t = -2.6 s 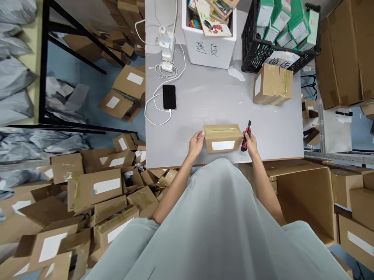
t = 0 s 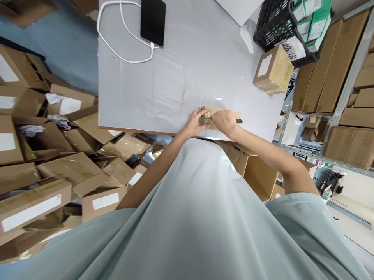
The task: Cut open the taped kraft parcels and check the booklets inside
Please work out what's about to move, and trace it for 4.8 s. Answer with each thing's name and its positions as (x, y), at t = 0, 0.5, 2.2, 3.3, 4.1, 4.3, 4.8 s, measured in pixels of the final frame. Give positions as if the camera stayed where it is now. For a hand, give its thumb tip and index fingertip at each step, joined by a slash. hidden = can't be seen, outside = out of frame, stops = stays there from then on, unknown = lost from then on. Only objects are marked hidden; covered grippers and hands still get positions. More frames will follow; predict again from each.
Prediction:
small taped kraft box: (220, 118) (218, 119) (233, 116) (240, 121) stops
red and black utility knife: (225, 120) (232, 120) (253, 120) (236, 131) stops
left hand: (210, 126)/(209, 111) (211, 125)/(208, 110) (214, 123)/(211, 113) (230, 115)/(230, 114) stops
right hand: (212, 120)/(216, 121) (222, 119)/(224, 121) (249, 119)/(247, 123) (237, 131)/(234, 127) (237, 132)/(234, 130) (238, 133)/(234, 132) (236, 136)/(234, 135)

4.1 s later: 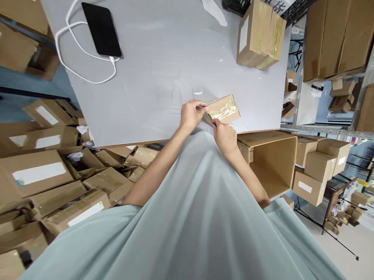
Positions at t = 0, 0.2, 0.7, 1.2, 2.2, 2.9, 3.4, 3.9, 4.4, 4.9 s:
small taped kraft box: (222, 111) (222, 113) (221, 112) (221, 112) (222, 108) (223, 109) (224, 110) (223, 109) (223, 110) (211, 112)
red and black utility knife: (214, 124) (217, 125) (216, 126) (220, 133) (240, 114) (240, 115) (243, 123) (242, 113) (242, 121) (236, 120)
left hand: (207, 108)/(209, 107) (207, 109)/(209, 107) (206, 110)/(209, 108) (204, 108)/(206, 106) (228, 120)/(233, 107) (228, 122)/(234, 108) (227, 121)/(233, 109) (227, 122)/(233, 108) (226, 122)/(232, 109) (203, 130)/(200, 98)
right hand: (216, 126)/(216, 124) (218, 127)/(217, 126) (218, 130)/(218, 129) (221, 135)/(221, 132) (238, 112)/(237, 110) (240, 114)/(239, 113) (243, 124)/(242, 123) (241, 112)/(240, 109) (242, 121)/(241, 121) (233, 110)/(231, 118)

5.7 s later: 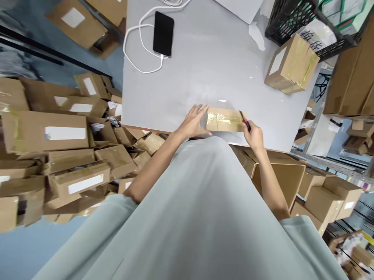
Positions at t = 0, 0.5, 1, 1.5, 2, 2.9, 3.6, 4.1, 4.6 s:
small taped kraft box: (224, 121) (224, 121) (222, 120) (224, 121) (220, 120) (235, 121) (237, 121) stops
red and black utility knife: (246, 123) (224, 124) (227, 123) (258, 125) (261, 128) (254, 123) (234, 132) (230, 129) (229, 126)
left hand: (212, 135)/(208, 105) (212, 134)/(214, 111) (210, 134)/(214, 111) (212, 132)/(213, 110) (208, 129)/(205, 109) (221, 123)/(221, 114) (225, 114)/(227, 111) stops
right hand: (243, 123)/(242, 126) (217, 124)/(224, 124) (218, 122)/(221, 123) (246, 124)/(249, 126) (255, 125)/(257, 130) (249, 123)/(250, 125) (233, 133)/(232, 128) (229, 131)/(229, 127) (230, 130)/(228, 130)

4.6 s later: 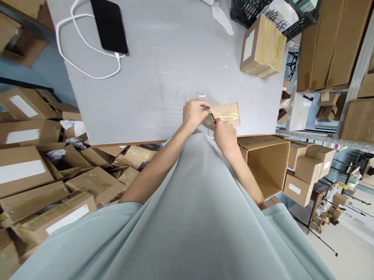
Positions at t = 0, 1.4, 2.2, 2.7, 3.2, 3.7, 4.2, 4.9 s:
small taped kraft box: (223, 115) (226, 115) (225, 115) (225, 115) (203, 116) (201, 111) (206, 116) (202, 113)
red and black utility knife: (215, 121) (243, 128) (239, 118) (243, 135) (229, 126) (229, 120) (240, 117) (241, 121)
left hand: (210, 110)/(212, 107) (234, 126)/(238, 116) (233, 125)/(237, 115) (230, 127)/(235, 115) (184, 130)/(183, 100) (188, 123)/(175, 95) (192, 124)/(194, 116) (191, 132)/(195, 133)
right hand: (217, 124)/(215, 124) (244, 126)/(241, 123) (240, 120)/(238, 118) (245, 134)/(243, 131) (223, 117)/(225, 123) (226, 112)/(226, 116) (235, 115)/(234, 110) (217, 97)/(217, 91)

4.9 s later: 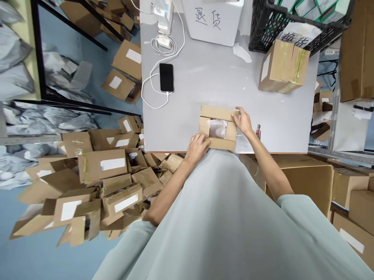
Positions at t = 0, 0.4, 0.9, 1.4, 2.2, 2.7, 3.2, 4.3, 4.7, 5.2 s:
small taped kraft box: (217, 129) (218, 129) (220, 130) (222, 133) (224, 131) (225, 131) (222, 132) (216, 134) stops
white translucent wrapping sheet: (217, 128) (217, 128) (217, 128) (217, 128) (223, 130) (224, 131) (223, 130) (219, 131) (219, 129) (247, 133)
left hand: (207, 146)/(210, 147) (222, 143)/(221, 134) (219, 140)/(219, 128) (209, 142)/(207, 128) (223, 133)/(224, 133) (223, 137)/(223, 138) (231, 139)/(230, 132) (214, 136)/(216, 130) (216, 135)/(220, 131) (205, 125)/(205, 116)
right hand: (232, 115)/(234, 109) (226, 123)/(225, 120) (226, 133)/(233, 121) (243, 137)/(245, 128) (236, 135)/(237, 129) (237, 135)/(237, 129) (236, 137)/(237, 129) (219, 140)/(222, 132) (223, 135)/(222, 130) (246, 144)/(250, 131)

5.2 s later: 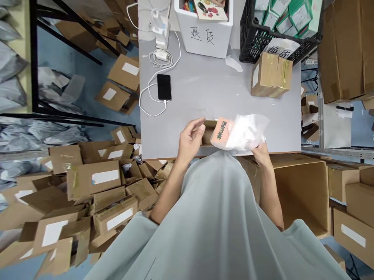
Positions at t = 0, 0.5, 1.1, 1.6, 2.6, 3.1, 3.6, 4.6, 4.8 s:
small taped kraft box: (210, 133) (210, 133) (210, 133) (213, 136) (219, 141) (225, 138) (230, 135) (244, 134) (244, 134)
white translucent wrapping sheet: (244, 133) (254, 133) (222, 130) (222, 134) (221, 142) (222, 138) (223, 135) hidden hidden
pink illustrated booklet: (224, 131) (219, 129) (188, 117) (191, 122) (198, 122) (225, 133) (227, 115) (228, 138) (230, 133)
left hand: (206, 126)/(204, 119) (211, 128)/(207, 130) (176, 118)/(170, 123) (180, 124)/(175, 127) (189, 122)/(182, 126) (214, 129)/(212, 132) (218, 114)/(215, 118) (226, 128)/(221, 129) (220, 113)/(219, 113)
right hand: (244, 142)/(246, 131) (247, 142)/(250, 143) (226, 139)/(221, 138) unknown

